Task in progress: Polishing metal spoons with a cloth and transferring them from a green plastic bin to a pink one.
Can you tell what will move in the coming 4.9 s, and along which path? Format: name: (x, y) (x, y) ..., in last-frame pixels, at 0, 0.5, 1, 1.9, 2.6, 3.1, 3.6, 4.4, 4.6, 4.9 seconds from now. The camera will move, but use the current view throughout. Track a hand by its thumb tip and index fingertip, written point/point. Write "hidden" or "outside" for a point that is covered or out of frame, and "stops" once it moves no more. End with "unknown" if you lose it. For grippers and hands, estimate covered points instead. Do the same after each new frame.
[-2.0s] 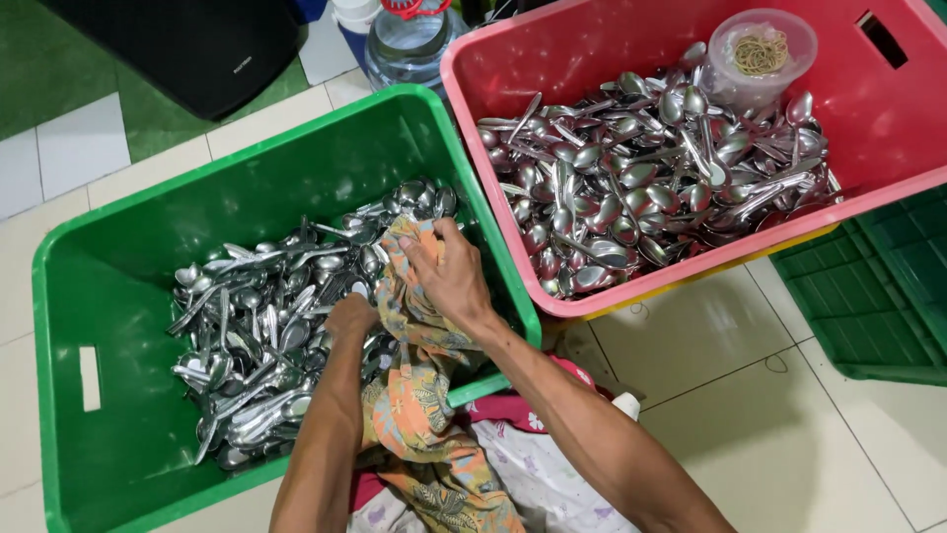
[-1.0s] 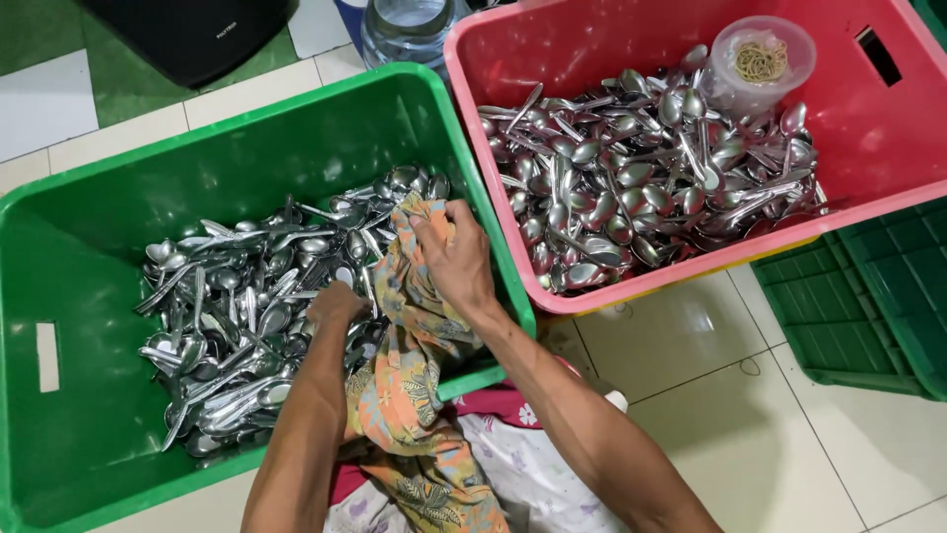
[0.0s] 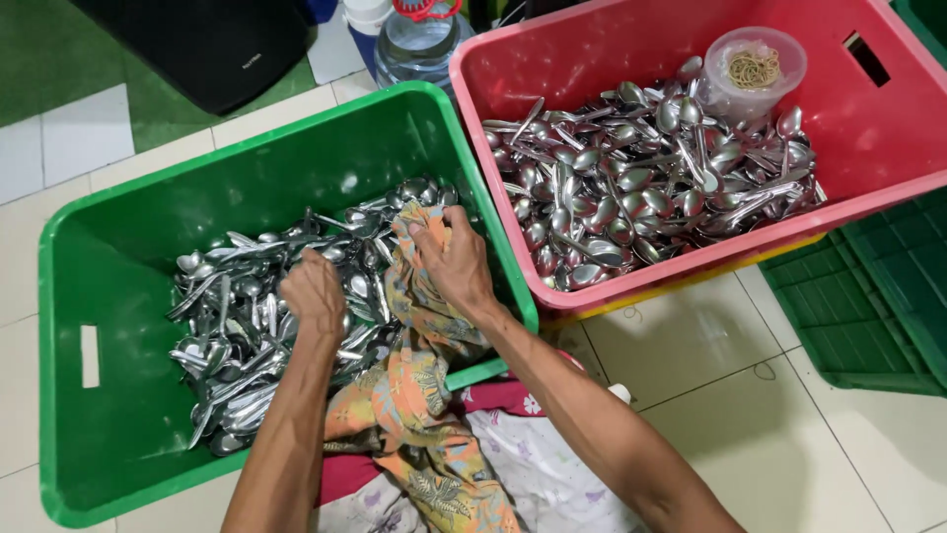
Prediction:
orange and grey patterned cloth: (414, 378) (429, 381) (435, 394) (444, 369) (445, 372) (442, 378) (442, 379) (439, 373) (440, 368) (433, 388)
metal spoon: hidden (351, 262) (387, 290) (396, 259) (384, 216) (386, 205) (303, 258) (402, 271) (385, 257) (377, 280)
left hand: (310, 269)/(307, 271) (350, 299)/(362, 301) (386, 300)/(397, 311) (388, 297)/(404, 306) (428, 311)/(401, 303) (403, 278)/(402, 293) (340, 276)/(353, 268) (391, 293)/(406, 293) (367, 293)/(377, 282) (384, 294)/(391, 294)
right hand: (414, 232)/(436, 225) (428, 240)/(431, 223) (400, 254)/(403, 247) (442, 216)/(450, 208) (405, 247)/(426, 220) (400, 248)/(428, 224) (409, 267)/(417, 242) (423, 228)/(426, 215) (434, 222)/(441, 206) (392, 280)/(382, 267)

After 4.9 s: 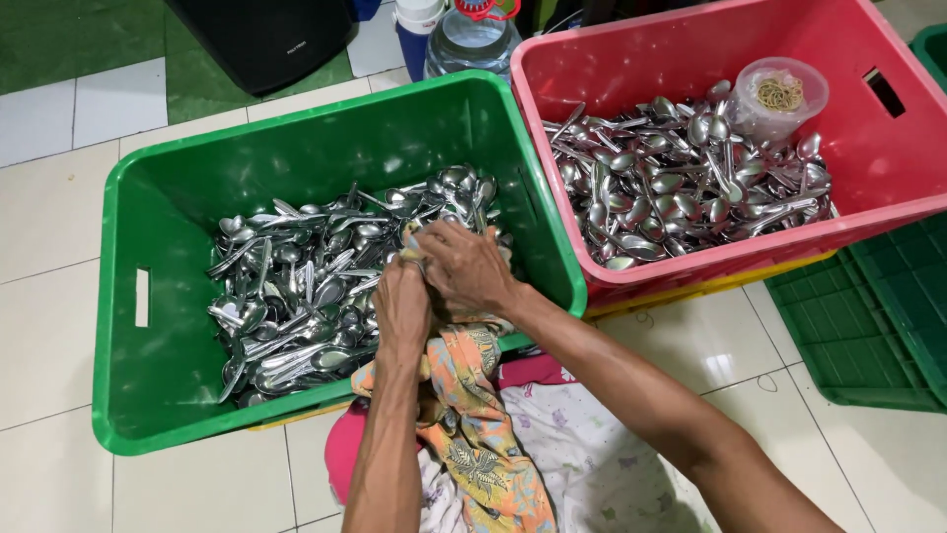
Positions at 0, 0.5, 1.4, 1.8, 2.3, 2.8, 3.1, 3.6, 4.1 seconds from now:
orange and grey patterned cloth: (462, 360) (466, 347) (465, 360) (464, 343) (460, 359) (467, 340) (467, 341) (461, 346) (459, 360)
metal spoon: (414, 255) (420, 236) (412, 254) (424, 249) (433, 248) (491, 209) (500, 197) (494, 191) (434, 224)
left hand: (417, 270)/(423, 272) (393, 264)/(396, 236) (420, 262)/(426, 256) (425, 263)/(425, 261) (454, 268)/(423, 242) (451, 272)/(454, 302) (449, 285)/(435, 279) (437, 276)/(413, 241) (428, 261)/(441, 267)
right hand: (431, 254)/(423, 241) (482, 214)/(481, 213) (433, 247)/(427, 235) (475, 212)/(468, 202) (451, 235)/(450, 220) (483, 207)/(473, 195) (463, 199)/(461, 209) (474, 208)/(472, 220) (440, 242)/(451, 248)

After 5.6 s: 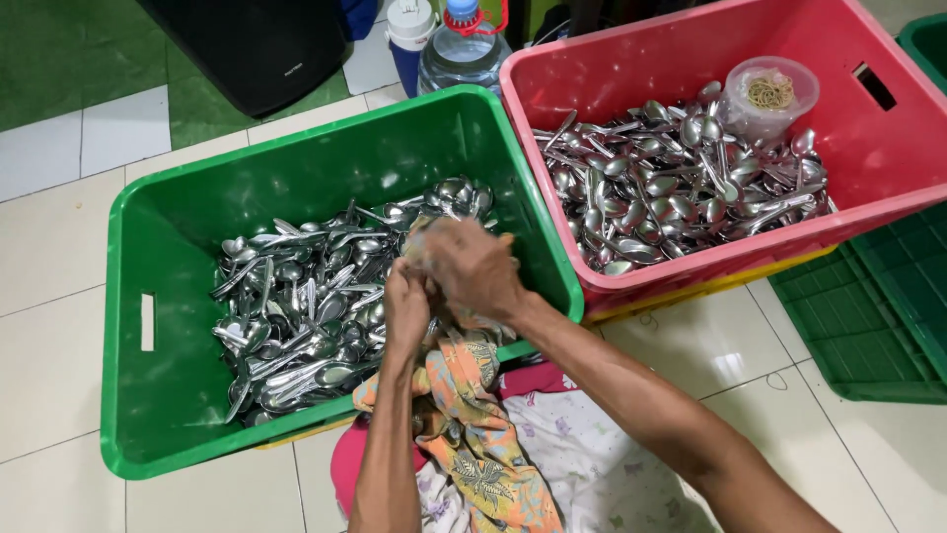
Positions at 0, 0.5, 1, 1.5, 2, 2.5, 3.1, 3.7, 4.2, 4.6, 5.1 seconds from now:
orange and grey patterned cloth: (462, 367) (457, 374) (458, 368) (453, 381) (444, 377) (451, 375) (450, 374) (451, 370) (447, 368) (462, 370) (466, 358)
metal spoon: (413, 258) (420, 264) (412, 241) (468, 173) hidden hidden hidden hidden hidden hidden hidden
metal spoon: hidden hidden hidden hidden hidden hidden hidden hidden (406, 251) (421, 238) (450, 262)
left hand: (414, 273)/(427, 267) (428, 276)/(433, 279) (402, 267)/(416, 270) (467, 211)/(469, 199) (403, 242)/(398, 241) (370, 307)/(365, 294) (354, 296)/(352, 304) (348, 272)/(345, 271) (383, 264)/(375, 258) (417, 281)/(430, 279) (442, 276)/(454, 292)
right hand: (439, 249)/(429, 237) (437, 244)/(434, 238) (450, 254)/(444, 265) (429, 304)/(442, 301) (432, 296)/(436, 290) (437, 295)/(437, 289) (440, 293)/(436, 285) (439, 291)/(436, 285) (443, 266)/(447, 265) (457, 257)/(457, 245) (463, 227)/(469, 216)

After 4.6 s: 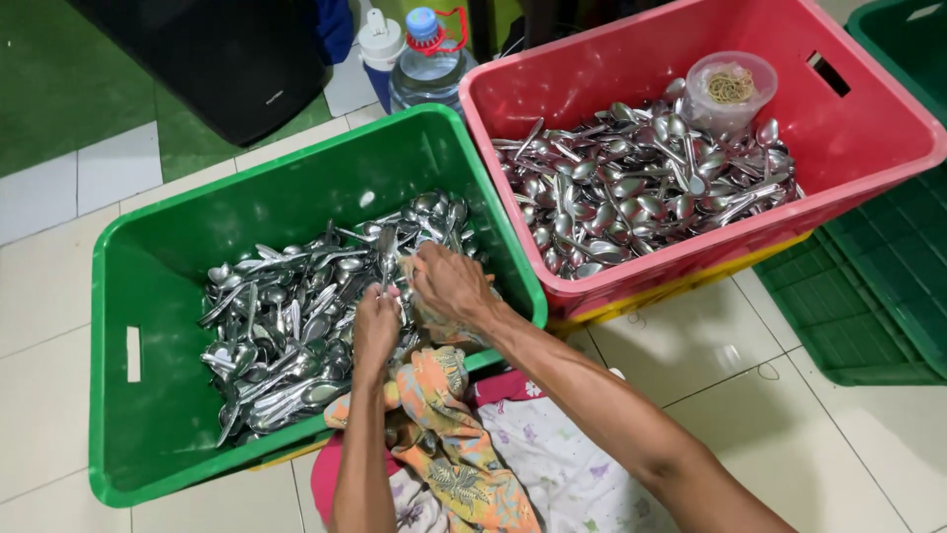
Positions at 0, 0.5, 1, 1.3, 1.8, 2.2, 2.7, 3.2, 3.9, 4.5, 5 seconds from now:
orange and grey patterned cloth: (435, 385) (440, 372) (442, 377) (441, 376) (443, 370) (444, 368) (441, 367) (443, 371) (440, 370) (439, 381) (438, 383)
metal spoon: (388, 258) (417, 279) (406, 278) (404, 268) (418, 272) (406, 282) (410, 272) (415, 277) (400, 269) (329, 266) (379, 286)
left hand: (386, 300)/(400, 297) (407, 294)/(422, 308) (397, 290)/(412, 304) (392, 290)/(407, 301) (407, 294)/(419, 302) (384, 289)/(402, 292) (397, 288)/(414, 297) (405, 292)/(414, 300) (374, 282)/(391, 284) (356, 281)/(378, 267) (392, 287)/(412, 282)
right hand: (421, 273)/(423, 262) (427, 244)/(433, 232) (418, 259)/(424, 250) (415, 264)/(421, 259) (431, 249)/(440, 245) (432, 242)/(427, 229) (420, 235)/(419, 227) (436, 240)/(434, 243) (431, 240)/(425, 250) (403, 302)/(411, 308) (405, 271)/(408, 254)

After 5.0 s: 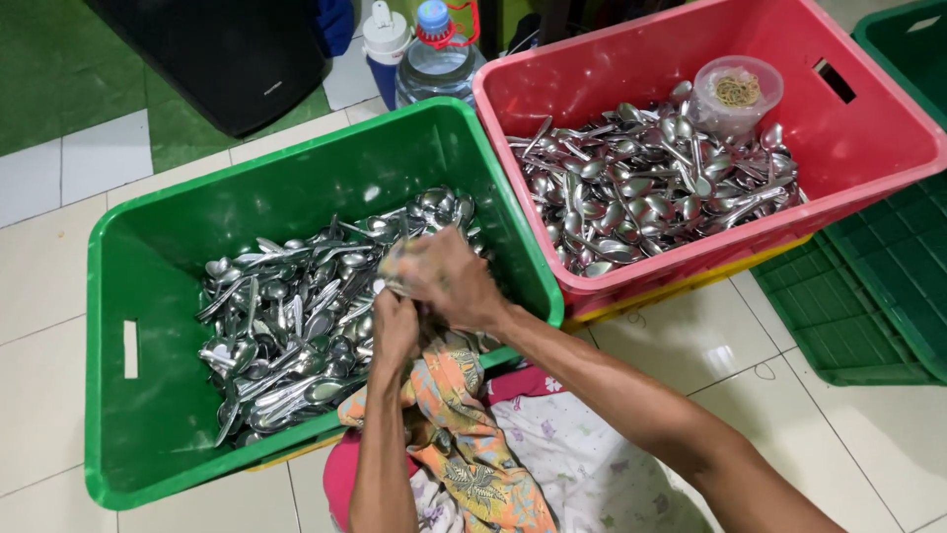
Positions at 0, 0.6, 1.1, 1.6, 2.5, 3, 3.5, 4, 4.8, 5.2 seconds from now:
metal spoon: (388, 284) (410, 285) (406, 282) (407, 299) (442, 224) (444, 216) (415, 267) (388, 277) (273, 282) (398, 270)
left hand: (400, 286)/(420, 281) (411, 309)/(406, 290) (408, 302)/(379, 260) (402, 298)/(406, 303) (437, 300)/(435, 321) (410, 279)/(422, 286) (389, 270)/(378, 259) (368, 270)/(372, 266) (282, 280)/(317, 274) (409, 303)/(423, 284)
right hand: (416, 270)/(420, 252) (438, 243)/(443, 230) (430, 272)/(409, 263) (426, 302)/(399, 279) (444, 233)/(446, 246) (455, 232)/(444, 232) (439, 247)/(447, 252) (414, 281)/(419, 278) (412, 294)/(420, 282) (414, 273)/(414, 252)

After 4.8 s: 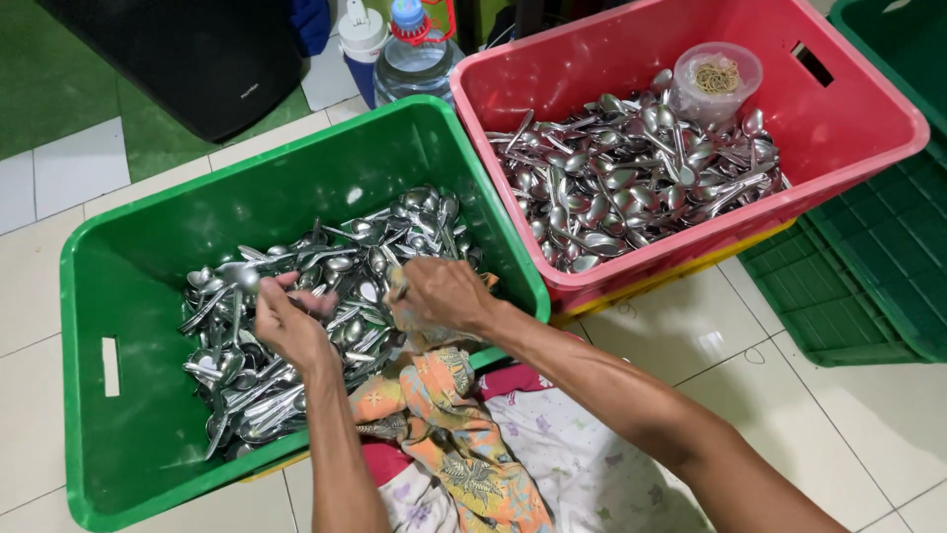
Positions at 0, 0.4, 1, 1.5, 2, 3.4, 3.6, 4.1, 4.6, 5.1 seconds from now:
orange and grey patterned cloth: (435, 383) (447, 378) (447, 380) (448, 377) (441, 391) (436, 386) (431, 385) (437, 381) (447, 374) (452, 373)
metal spoon: (263, 284) (391, 268) (401, 270) (411, 268) (388, 205) hidden hidden hidden hidden hidden
metal spoon: hidden hidden hidden hidden hidden hidden hidden (355, 252) (414, 265) (413, 254)
left hand: (272, 282)/(308, 275) (403, 301)/(417, 281) (402, 291)/(411, 284) (408, 284)/(415, 287) (404, 233)/(406, 217) (408, 304)/(386, 300) (374, 292)/(365, 299) (349, 284)/(349, 286) (408, 288)/(421, 301) (403, 289)/(423, 299)
right hand: (406, 291)/(414, 279) (407, 270)/(406, 249) (417, 271)/(412, 259) (424, 248)/(419, 262) (422, 314)/(423, 303) (404, 320)/(413, 314) (407, 317)/(409, 307) (416, 282)/(417, 273) (420, 247)/(424, 241) (417, 252)/(424, 250)

